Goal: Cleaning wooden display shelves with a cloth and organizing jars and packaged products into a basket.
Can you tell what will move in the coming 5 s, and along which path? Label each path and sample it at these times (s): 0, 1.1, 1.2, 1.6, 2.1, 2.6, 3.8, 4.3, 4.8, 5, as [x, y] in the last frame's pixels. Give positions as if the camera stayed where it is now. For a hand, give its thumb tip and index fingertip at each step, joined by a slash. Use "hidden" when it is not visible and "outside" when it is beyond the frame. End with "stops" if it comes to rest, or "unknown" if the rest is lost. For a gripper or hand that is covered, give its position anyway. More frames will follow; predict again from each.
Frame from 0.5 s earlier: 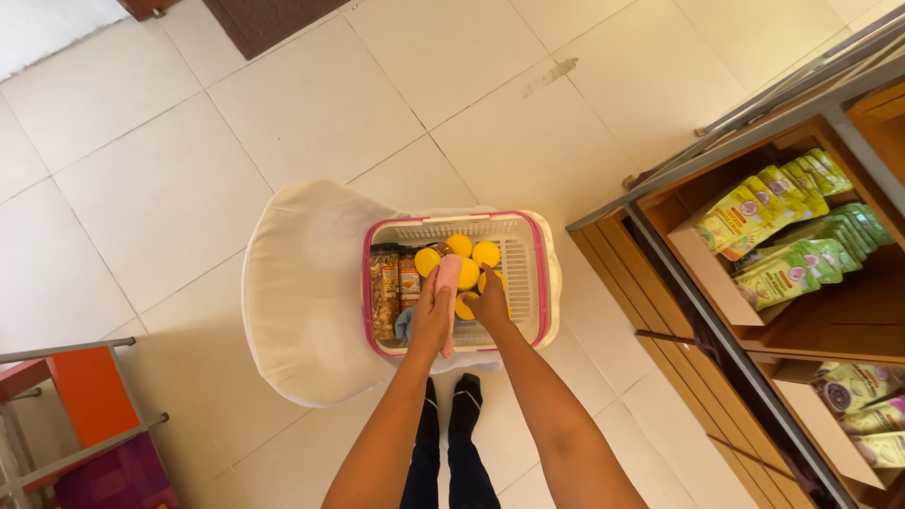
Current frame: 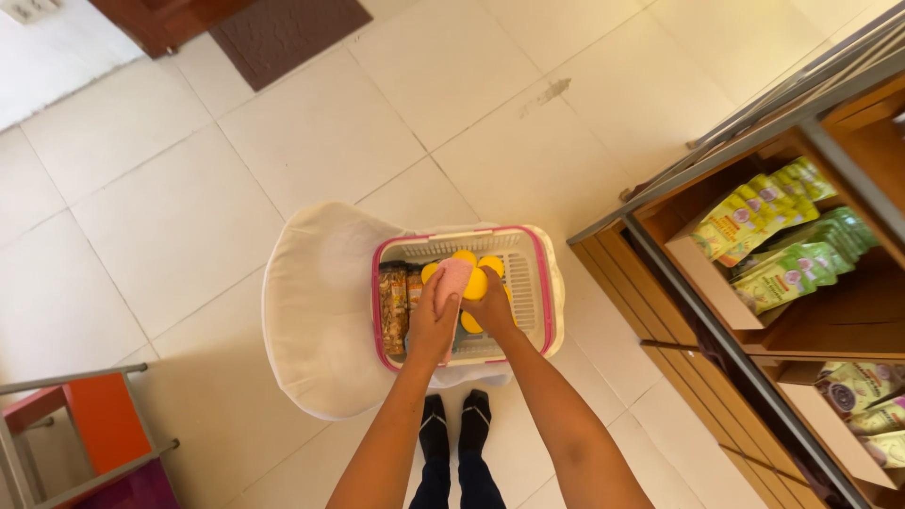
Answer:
pink cloth: [452, 283] [738, 443] [771, 432] outside outside outside outside outside outside outside
jar with yellow lid: [474, 284] [693, 439] [729, 459] outside outside outside outside outside outside outside
left hand: [452, 294]/[442, 266] [670, 460]/[733, 462] [703, 455]/[758, 446] outside outside outside outside outside outside outside
right hand: [454, 301]/[482, 269] [639, 479]/[710, 395] [663, 506]/[727, 410] outside outside outside outside outside outside outside

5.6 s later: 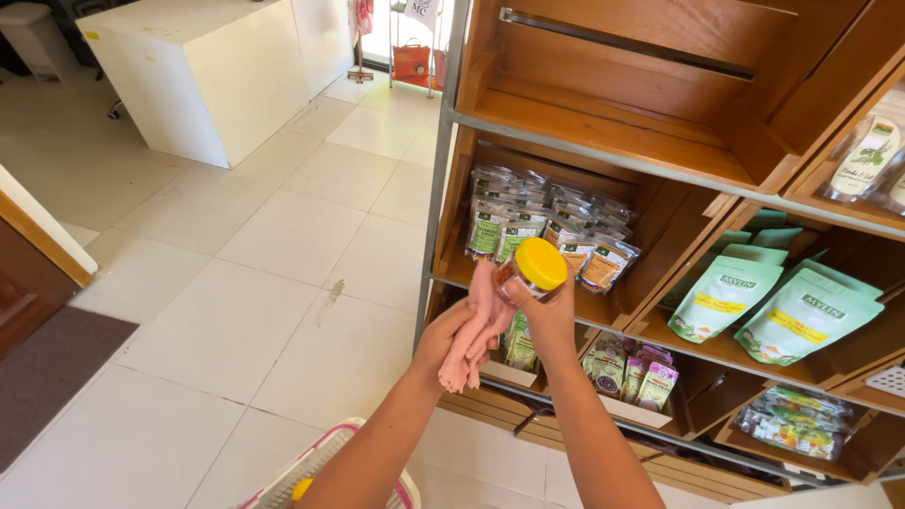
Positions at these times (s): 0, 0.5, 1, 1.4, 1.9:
pink cloth: [478, 322] [464, 215] [482, 63] [486, 67] [478, 80]
jar with yellow lid: [533, 271] [528, 182] [529, 66] [508, 73] [499, 80]
left hand: [473, 301]/[487, 304] [464, 209]/[467, 186] [478, 99]/[495, 85] [476, 103]/[496, 82] [471, 114]/[485, 93]
right hand: [504, 285]/[543, 251] [509, 222]/[530, 166] [496, 92]/[520, 61] [493, 93]/[512, 71] [502, 103]/[516, 72]

